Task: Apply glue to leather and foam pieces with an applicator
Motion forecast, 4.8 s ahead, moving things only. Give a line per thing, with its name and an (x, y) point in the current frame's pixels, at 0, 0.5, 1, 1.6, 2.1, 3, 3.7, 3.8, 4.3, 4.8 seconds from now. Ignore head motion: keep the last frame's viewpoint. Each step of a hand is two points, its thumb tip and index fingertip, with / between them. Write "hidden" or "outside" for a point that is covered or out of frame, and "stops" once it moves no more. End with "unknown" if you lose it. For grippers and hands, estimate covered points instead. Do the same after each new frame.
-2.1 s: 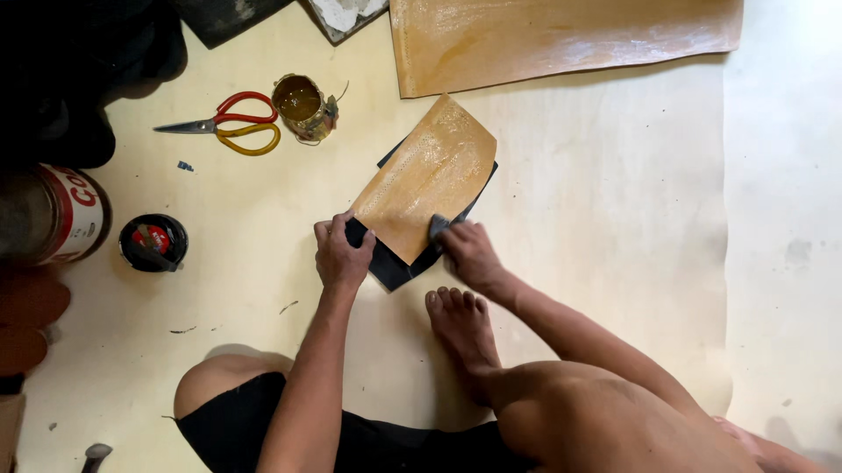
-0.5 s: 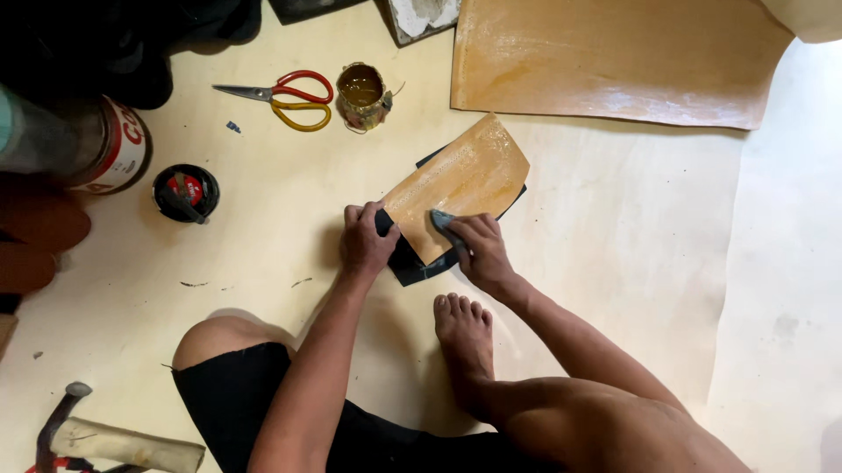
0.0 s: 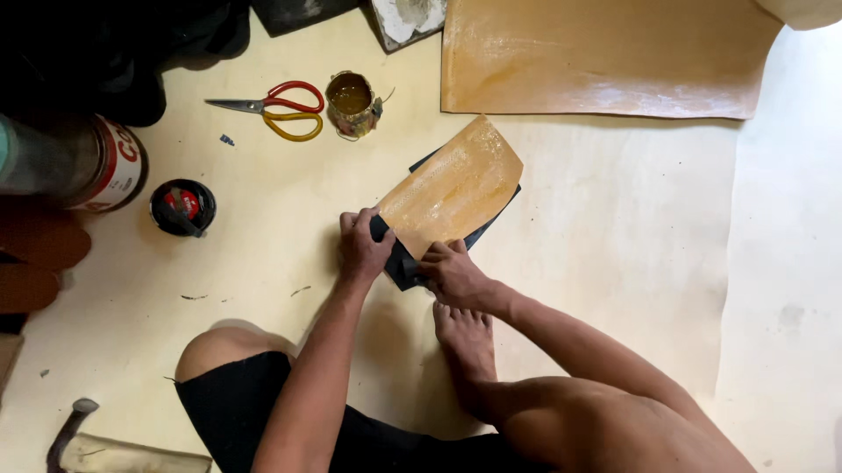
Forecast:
small tan leather piece: (450, 185) (451, 195) (452, 188) (451, 193) (462, 192) (603, 155) (704, 152) (702, 160) stops
black foam piece: (401, 264) (407, 271) (406, 269) (400, 264) (400, 264) (463, 198) (456, 204) (462, 200) (429, 225) (424, 232)
small black glue applicator: (420, 273) (445, 265) (456, 206) (452, 278) (524, 239) (635, 181) (684, 198) (666, 181) (463, 97) (338, 96)
left hand: (388, 232)/(376, 212) (394, 237)/(381, 217) (398, 231)/(379, 202) (394, 224)/(387, 205) (435, 216)/(418, 188) (475, 227)/(447, 196) (421, 224)/(413, 202) (418, 218)/(416, 202) (368, 252)/(354, 231) (357, 250)/(355, 231)
right hand: (424, 280)/(423, 279) (451, 278)/(450, 277) (462, 219)/(454, 214) (445, 285)/(445, 285) (536, 240)/(532, 245) (654, 188)/(637, 176) (694, 203)/(691, 206) (676, 184)/(671, 191) (469, 99)/(469, 104) (341, 97)/(343, 90)

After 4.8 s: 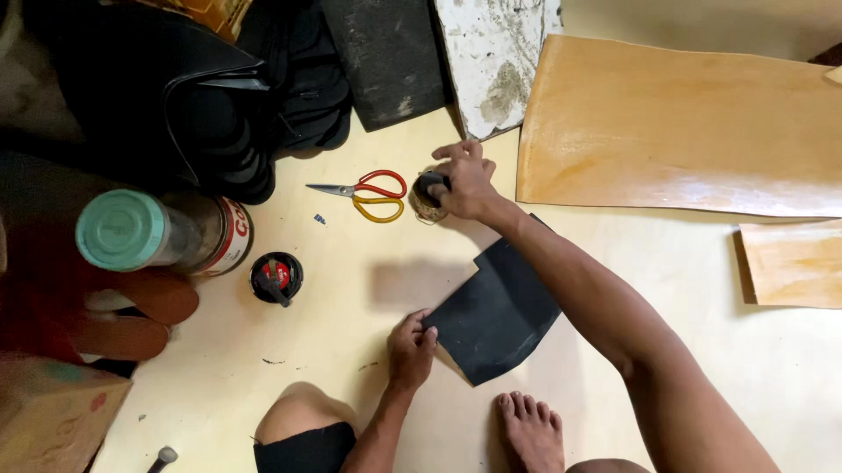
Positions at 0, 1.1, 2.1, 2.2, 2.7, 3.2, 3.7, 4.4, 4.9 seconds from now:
black foam piece: (493, 309) (510, 300) (510, 304) (512, 303) (512, 305) (512, 309) (513, 304) (508, 296) (509, 304)
small black glue applicator: (430, 188) (605, 223) (560, 235) (554, 228) (522, 260) (501, 267) (505, 286) (442, 338) (560, 245)
left hand: (431, 329)/(431, 309) (437, 332)/(438, 313) (440, 336)/(441, 316) (439, 335)/(442, 316) (440, 337)/(441, 317) (441, 337)/(439, 321) (436, 335)/(437, 323) (391, 324)/(389, 312) (433, 341)/(433, 327)
right hand: (432, 189)/(435, 183) (609, 232)/(601, 219) (554, 230)/(565, 236) (548, 227)/(558, 229) (522, 260)/(525, 252) (504, 267)/(504, 256) (505, 293)/(508, 284) (446, 347)/(443, 336) (558, 244)/(563, 237)

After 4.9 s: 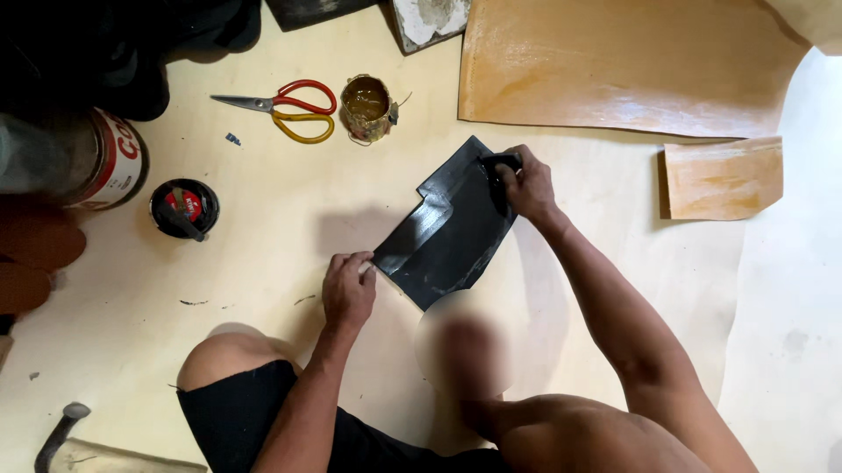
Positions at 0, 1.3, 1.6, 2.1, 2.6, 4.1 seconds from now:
black foam piece: (449, 227) (441, 241) (440, 237) (416, 225) stops
small black glue applicator: (500, 168) (442, 150) (365, 95) (396, 70) (489, 157) (501, 188)
left hand: (372, 271)/(371, 257) (371, 272)/(367, 256) (372, 270)/(368, 259) (340, 258)/(340, 250) (330, 257)/(331, 249) (421, 311)/(426, 282)
right hand: (497, 167)/(503, 159) (444, 153)/(443, 141) (368, 102)/(374, 89) (395, 76)/(401, 71) (490, 157)/(494, 159) (499, 193)/(492, 186)

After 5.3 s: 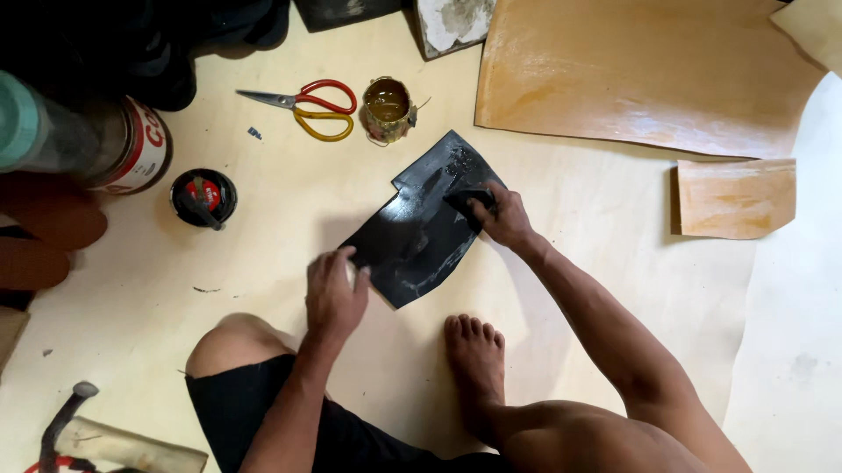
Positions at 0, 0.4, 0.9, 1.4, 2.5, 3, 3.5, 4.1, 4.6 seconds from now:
small black glue applicator: (470, 200) (414, 253) (383, 291) (433, 224) (438, 139) (400, 43) (498, 160) (476, 218) (496, 198)
left hand: (365, 273)/(354, 249) (346, 277)/(349, 254) (342, 276)/(348, 252) (344, 276)/(350, 250) (360, 278)/(348, 249) stops
right hand: (472, 203)/(476, 199) (415, 257)/(415, 249) (381, 298)/(381, 296) (433, 229)/(434, 221) (436, 141)/(435, 132) (399, 46)/(403, 38) (480, 172)/(470, 168) (477, 219)/(478, 213) (502, 200)/(503, 193)

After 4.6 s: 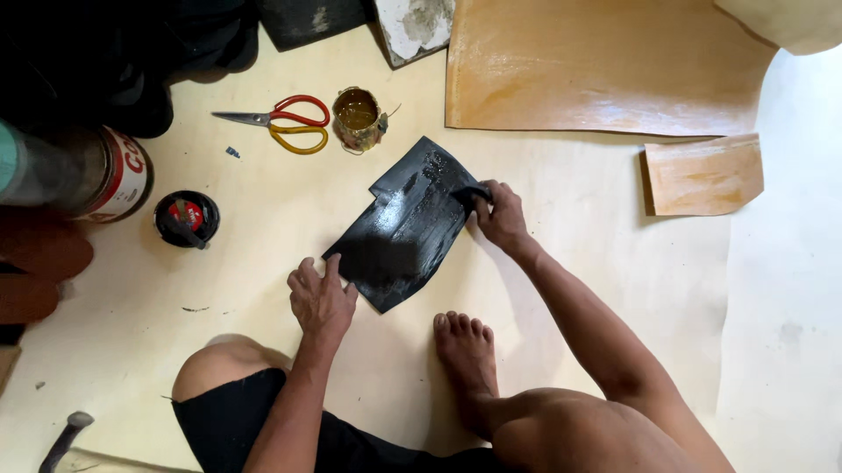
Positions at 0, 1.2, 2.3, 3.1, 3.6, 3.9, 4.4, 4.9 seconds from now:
small black glue applicator: (471, 196) (421, 284) (404, 286) (421, 281) (444, 256) (411, 288) (430, 256) (405, 282)
right hand: (477, 197)/(477, 191) (426, 301)/(428, 298) (417, 294)/(420, 301) (419, 282)/(422, 284) (450, 259)/(454, 258) (411, 293)/(419, 290) (434, 258)/(442, 260) (406, 290)/(419, 287)

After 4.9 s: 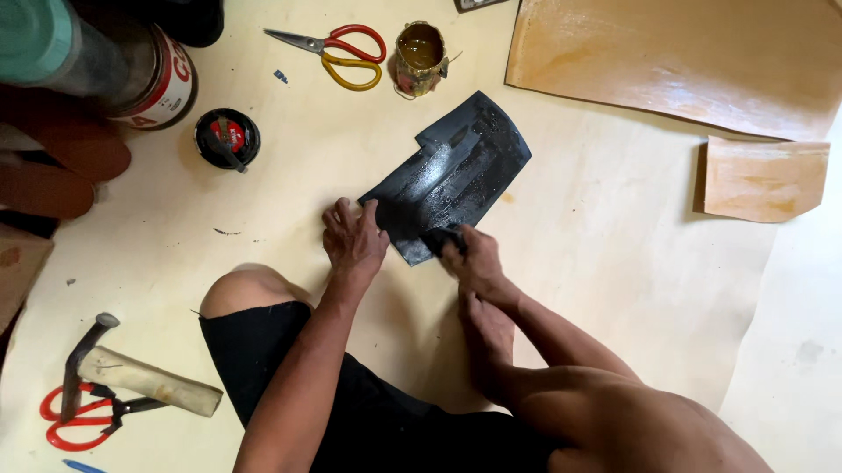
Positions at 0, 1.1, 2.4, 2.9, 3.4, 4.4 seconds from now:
black foam piece: (446, 176) (447, 185) outside (791, 283) (759, 271) (759, 271)
small black glue applicator: (443, 240) (588, 183) outside (832, 310) (758, 213) (437, 53)
left hand: (382, 235)/(372, 206) (387, 230)/(366, 192) (480, 297)/(473, 296) (485, 293)/(481, 296) (436, 262)/(440, 261) (447, 83)/(402, 32)
right hand: (443, 248)/(457, 247) (596, 189)/(586, 194) outside outside (758, 230)/(764, 221) (454, 79)/(444, 56)

